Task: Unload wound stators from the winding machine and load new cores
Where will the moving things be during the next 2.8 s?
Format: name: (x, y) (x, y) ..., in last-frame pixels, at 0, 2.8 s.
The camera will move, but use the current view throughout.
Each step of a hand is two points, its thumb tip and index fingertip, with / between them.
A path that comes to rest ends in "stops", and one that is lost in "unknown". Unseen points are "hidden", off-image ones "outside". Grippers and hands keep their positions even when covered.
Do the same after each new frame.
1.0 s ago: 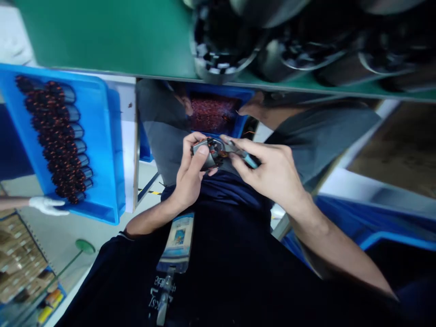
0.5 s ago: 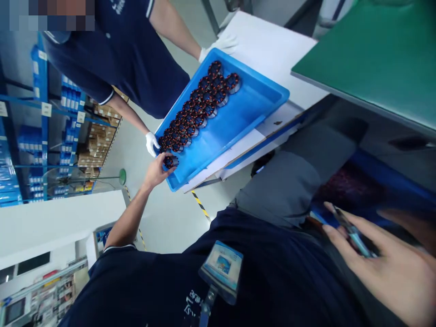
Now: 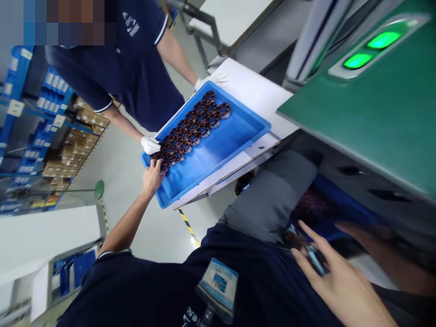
left hand: (166, 169)/(162, 160) (341, 216)/(350, 204)

